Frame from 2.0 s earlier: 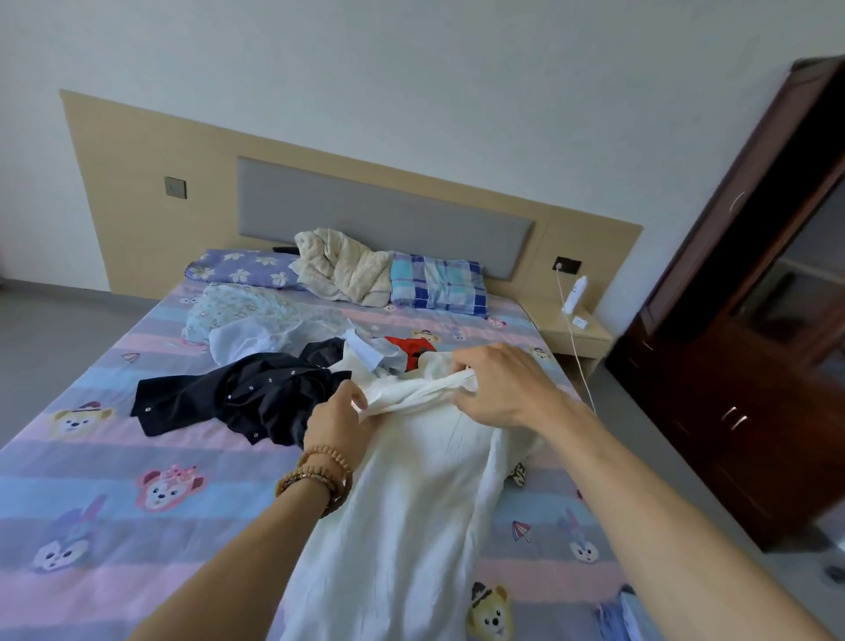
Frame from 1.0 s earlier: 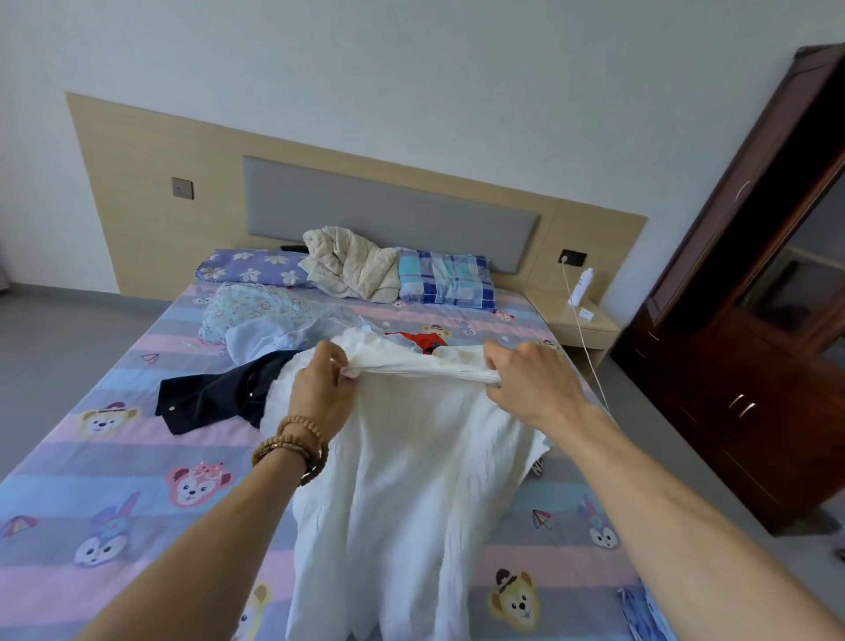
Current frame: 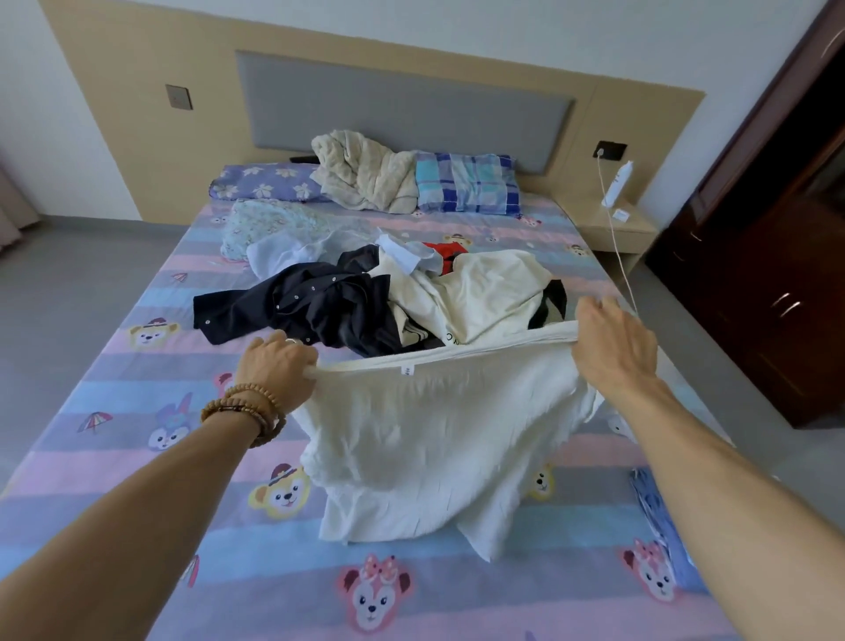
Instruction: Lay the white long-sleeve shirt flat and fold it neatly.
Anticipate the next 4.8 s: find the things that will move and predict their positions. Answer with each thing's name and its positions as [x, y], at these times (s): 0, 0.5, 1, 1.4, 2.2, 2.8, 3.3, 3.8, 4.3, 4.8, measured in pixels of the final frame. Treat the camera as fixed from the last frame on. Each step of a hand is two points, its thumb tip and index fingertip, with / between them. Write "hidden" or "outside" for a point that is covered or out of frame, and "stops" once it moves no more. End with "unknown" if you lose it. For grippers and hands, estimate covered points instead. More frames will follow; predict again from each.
white long-sleeve ruffled shirt: [429, 443] [479, 484] [473, 573] outside [349, 513] [360, 469] [334, 451] [312, 441] [285, 442] [342, 463]
left hand: [305, 369]/[303, 377] [294, 363]/[276, 355] [262, 458]/[272, 460] [287, 450]/[293, 436] [307, 377]/[294, 377] [320, 445]/[297, 440] [218, 412]/[216, 416] [202, 455]/[191, 455] [129, 453]/[112, 454] [322, 429]/[320, 428]
right hand: [595, 327]/[589, 318] [660, 410]/[662, 399] [746, 494]/[731, 513] [650, 528]/[615, 493] [401, 382]/[417, 399] [354, 418]/[356, 417] [341, 395]/[344, 401] [240, 414]/[249, 409] [235, 395]/[236, 395] [374, 446]/[388, 426]

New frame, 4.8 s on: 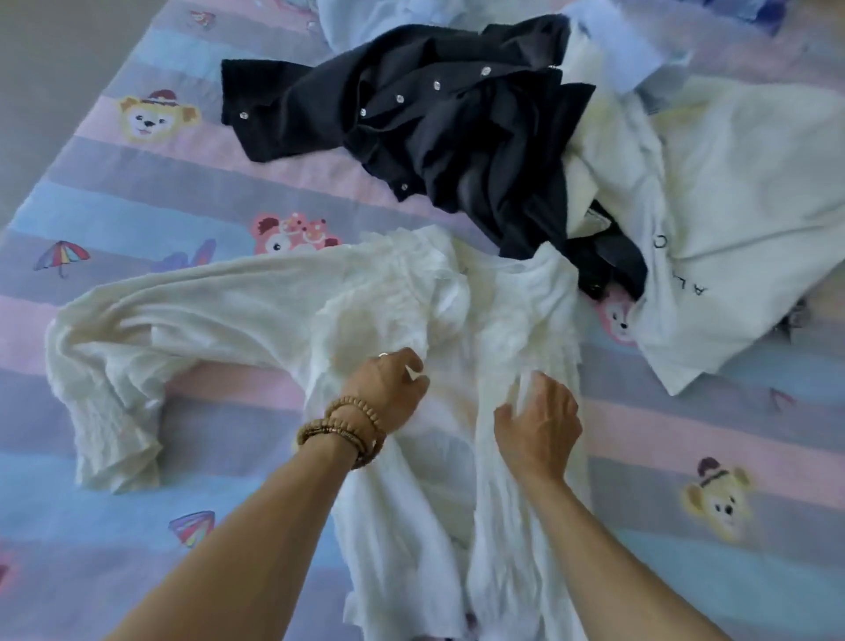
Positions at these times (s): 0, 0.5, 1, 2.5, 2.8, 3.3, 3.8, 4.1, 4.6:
white long-sleeve ruffled shirt: [442, 423] [483, 417] [489, 382] [536, 397] [549, 403] [549, 385] [571, 400] [548, 397] [534, 393]
left hand: [425, 374]/[419, 366] [510, 465]/[494, 428] [581, 359]/[604, 307] [627, 306]/[601, 303] [618, 338]/[604, 321] [652, 389]/[648, 332] [657, 441]/[662, 366] [651, 443]/[665, 369] [647, 435]/[632, 361]
right hand: [501, 414]/[528, 383] [752, 471]/[739, 456] [627, 384]/[637, 366] [794, 414]/[812, 412] [707, 453]/[704, 427] [713, 462]/[731, 459] [797, 450]/[794, 482] [763, 473]/[763, 469] [749, 453]/[749, 448]

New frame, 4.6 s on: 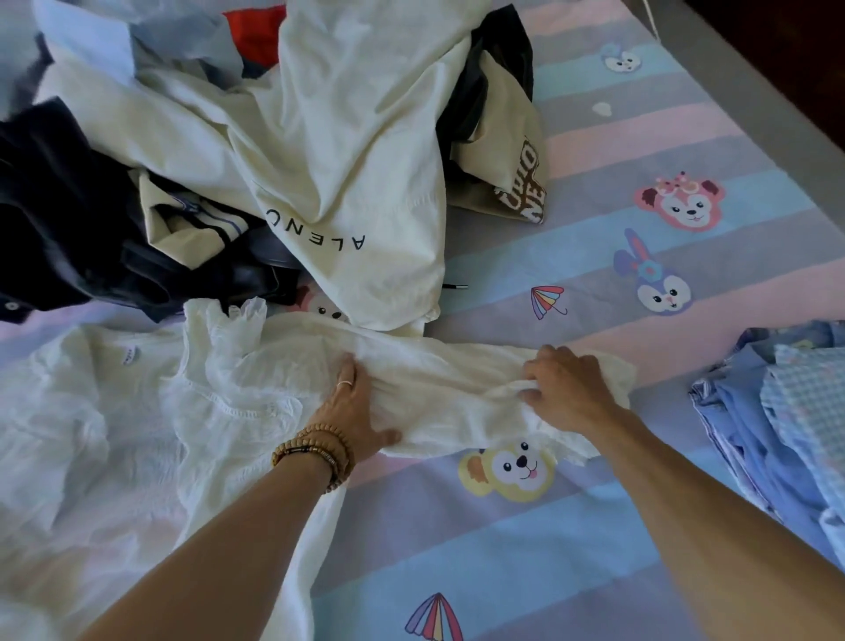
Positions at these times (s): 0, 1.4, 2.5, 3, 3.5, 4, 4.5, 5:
white long-sleeve ruffled shirt: [191, 482] [118, 595] [150, 605] [156, 626] [183, 617] outside outside outside
left hand: [401, 427]/[357, 352] outside outside outside outside outside outside outside
right hand: [524, 382]/[530, 371] outside outside outside outside outside outside outside

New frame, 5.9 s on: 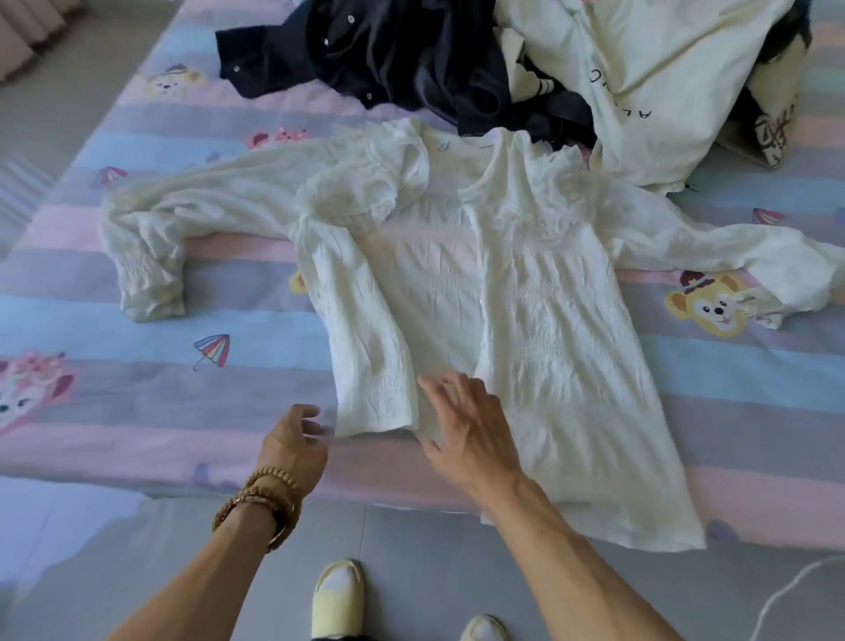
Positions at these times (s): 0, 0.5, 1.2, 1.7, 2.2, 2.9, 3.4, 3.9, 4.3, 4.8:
white long-sleeve ruffled shirt: [478, 317] [459, 308] [443, 301] [461, 300] [439, 296] [420, 319] [415, 326] [407, 329] [411, 310] [411, 267]
left hand: [319, 445]/[318, 418] [388, 410]/[361, 358] [311, 374]/[342, 333] [378, 398]/[379, 372] [269, 419]/[269, 393] [223, 442]/[232, 425] [258, 430]/[266, 404] [194, 475]/[209, 438] [277, 342]/[293, 319] [312, 209]/[303, 196]
right hand: [432, 439]/[426, 381] [471, 379]/[446, 380] [387, 385]/[384, 400] [517, 372]/[497, 374] [408, 441]/[405, 436] [461, 477]/[463, 464] [445, 470]/[442, 461] [426, 521]/[429, 528] [386, 337]/[400, 336] [444, 197]/[444, 192]

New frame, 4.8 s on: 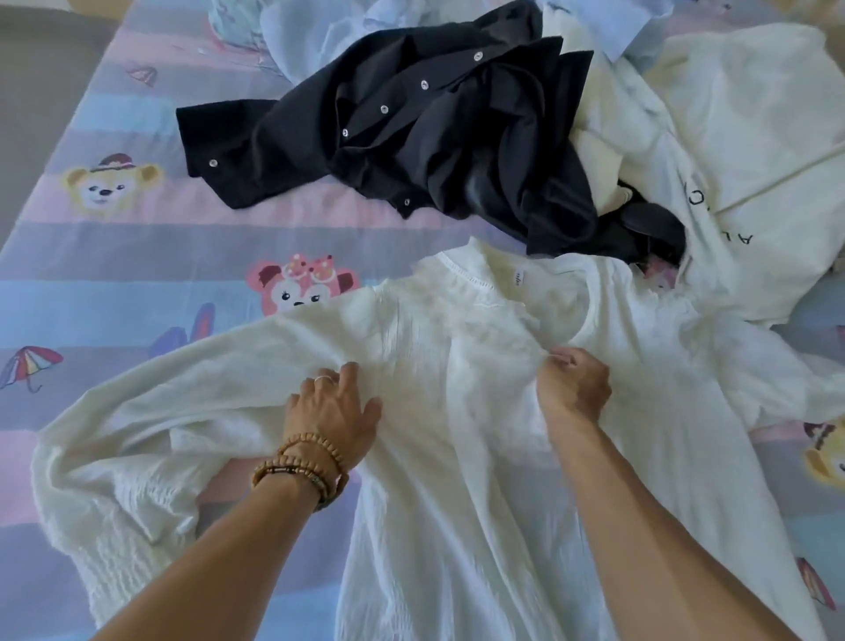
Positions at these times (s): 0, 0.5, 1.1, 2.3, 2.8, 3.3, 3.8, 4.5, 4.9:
white long-sleeve ruffled shirt: [535, 476] [529, 454] [542, 461] [550, 426] [526, 410] [543, 422] [554, 476] [587, 565] [607, 604]
left hand: [377, 394]/[353, 366] [385, 307]/[394, 281] [456, 362]/[476, 316] [526, 322]/[524, 301] [479, 244]/[470, 238] [530, 335]/[524, 317] [525, 377]/[513, 323] outside outside
right hand: [557, 367]/[547, 353] [474, 296]/[481, 305] [476, 354]/[473, 340] [537, 300]/[538, 278] [593, 243]/[585, 226] [558, 333]/[534, 292] [577, 358]/[588, 301] outside/[602, 633] outside

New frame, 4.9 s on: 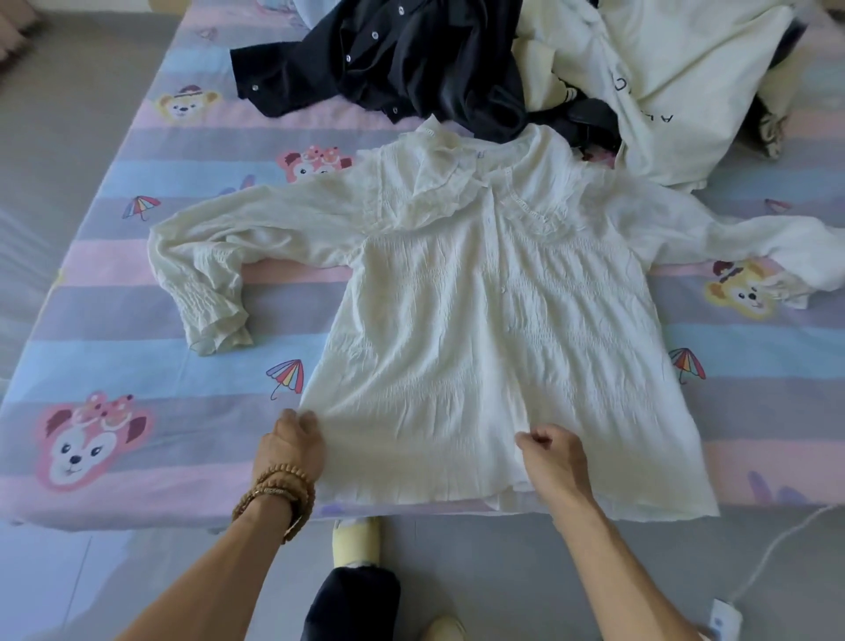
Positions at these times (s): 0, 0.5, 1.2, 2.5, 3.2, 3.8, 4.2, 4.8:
white long-sleeve ruffled shirt: [495, 317] [500, 326] [519, 333] [503, 314] [439, 238] [478, 297] [494, 299] [479, 276]
left hand: [304, 414]/[301, 434] [440, 440]/[433, 406] [525, 488]/[540, 488] [409, 355]/[405, 338] [211, 244]/[202, 254] [388, 255]/[390, 224] [428, 292]/[437, 244] [363, 274]/[336, 234]
right hand: [522, 440]/[525, 456] [597, 473]/[596, 468] [697, 504]/[696, 479] [478, 348]/[480, 341] [279, 257]/[299, 246] [519, 231]/[511, 250] [548, 280]/[544, 272] [461, 198]/[465, 190]

